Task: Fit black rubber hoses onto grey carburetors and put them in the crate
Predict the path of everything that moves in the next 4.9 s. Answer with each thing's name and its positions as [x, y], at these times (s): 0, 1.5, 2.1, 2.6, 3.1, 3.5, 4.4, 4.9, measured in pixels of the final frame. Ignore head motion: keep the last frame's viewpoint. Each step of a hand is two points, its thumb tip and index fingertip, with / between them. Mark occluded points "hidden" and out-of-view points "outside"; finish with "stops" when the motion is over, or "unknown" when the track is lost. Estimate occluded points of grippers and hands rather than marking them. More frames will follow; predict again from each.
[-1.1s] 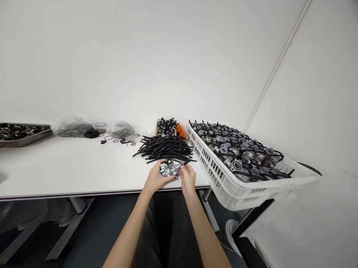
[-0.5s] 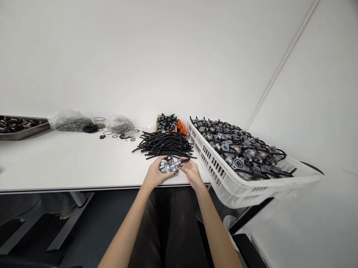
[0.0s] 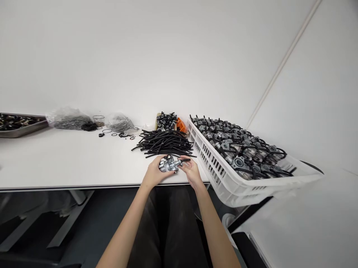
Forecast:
right hand: [179, 164]/[181, 157] [179, 163]/[180, 156] [179, 162]/[180, 156] [179, 161]/[178, 159] [180, 161]/[179, 158] [180, 160]/[178, 160] [183, 160]/[186, 154] [183, 159]/[188, 160]

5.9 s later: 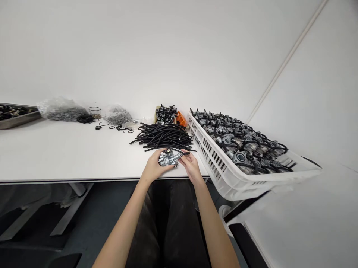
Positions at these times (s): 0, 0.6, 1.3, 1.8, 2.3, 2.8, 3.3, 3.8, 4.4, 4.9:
right hand: [181, 155]/[182, 150] [179, 156]/[179, 154] [181, 156]/[178, 153] [180, 156]/[178, 154] [181, 154]/[180, 160] [181, 154]/[181, 158] stops

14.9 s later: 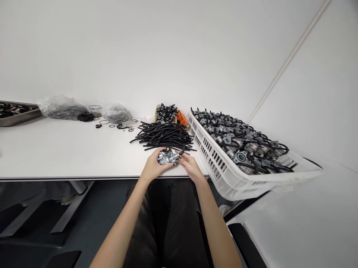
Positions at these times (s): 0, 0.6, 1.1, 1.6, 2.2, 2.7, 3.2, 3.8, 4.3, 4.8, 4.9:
grey metal carburetor: [168, 157] [168, 158] [167, 159] [162, 164] [164, 165] [164, 167] [164, 168] [149, 156] [147, 151] stops
black rubber hose: hidden hidden hidden hidden hidden hidden hidden hidden [168, 128] [186, 110] [192, 115]
left hand: [174, 162]/[168, 150] [173, 162]/[168, 150] [171, 163]/[168, 152] [162, 158]/[166, 155] [165, 163]/[167, 151] stops
right hand: [178, 157]/[176, 151] [177, 155]/[176, 152] [177, 155]/[176, 153] [167, 146]/[163, 142] [168, 147]/[175, 146] [171, 150]/[169, 145] [171, 150]/[170, 146] [151, 136]/[142, 132] [166, 127]/[167, 124] [184, 118]/[182, 110] [191, 119]/[189, 112]

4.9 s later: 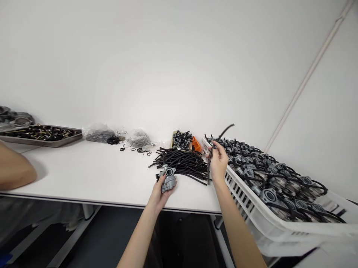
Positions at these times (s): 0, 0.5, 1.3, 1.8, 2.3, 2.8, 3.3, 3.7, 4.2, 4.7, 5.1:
grey metal carburetor: [168, 179] [170, 180] [170, 179] [172, 180] [171, 179] [172, 179] [171, 179] [173, 182] [176, 187] [177, 187] [178, 191]
black rubber hose: [213, 145] [211, 186] [211, 190] [212, 193] [206, 208] [204, 207] [205, 190] [187, 186] [186, 186] [185, 183] [184, 177]
left hand: [167, 173]/[167, 173] [171, 176]/[170, 175] [170, 176]/[170, 174] [176, 177]/[172, 174] [173, 175]/[173, 175] [177, 178]/[173, 176] [174, 175]/[171, 174] [167, 170]/[175, 174] [172, 172]/[177, 178] unknown
right hand: [212, 149]/[210, 142] [205, 183]/[201, 186] [208, 185]/[204, 188] [183, 187]/[183, 191] [182, 192]/[181, 194] [180, 191]/[180, 192] [186, 187]/[187, 187] [184, 187]/[186, 190] [181, 190]/[190, 186] [182, 191]/[187, 181] [183, 198]/[190, 174]

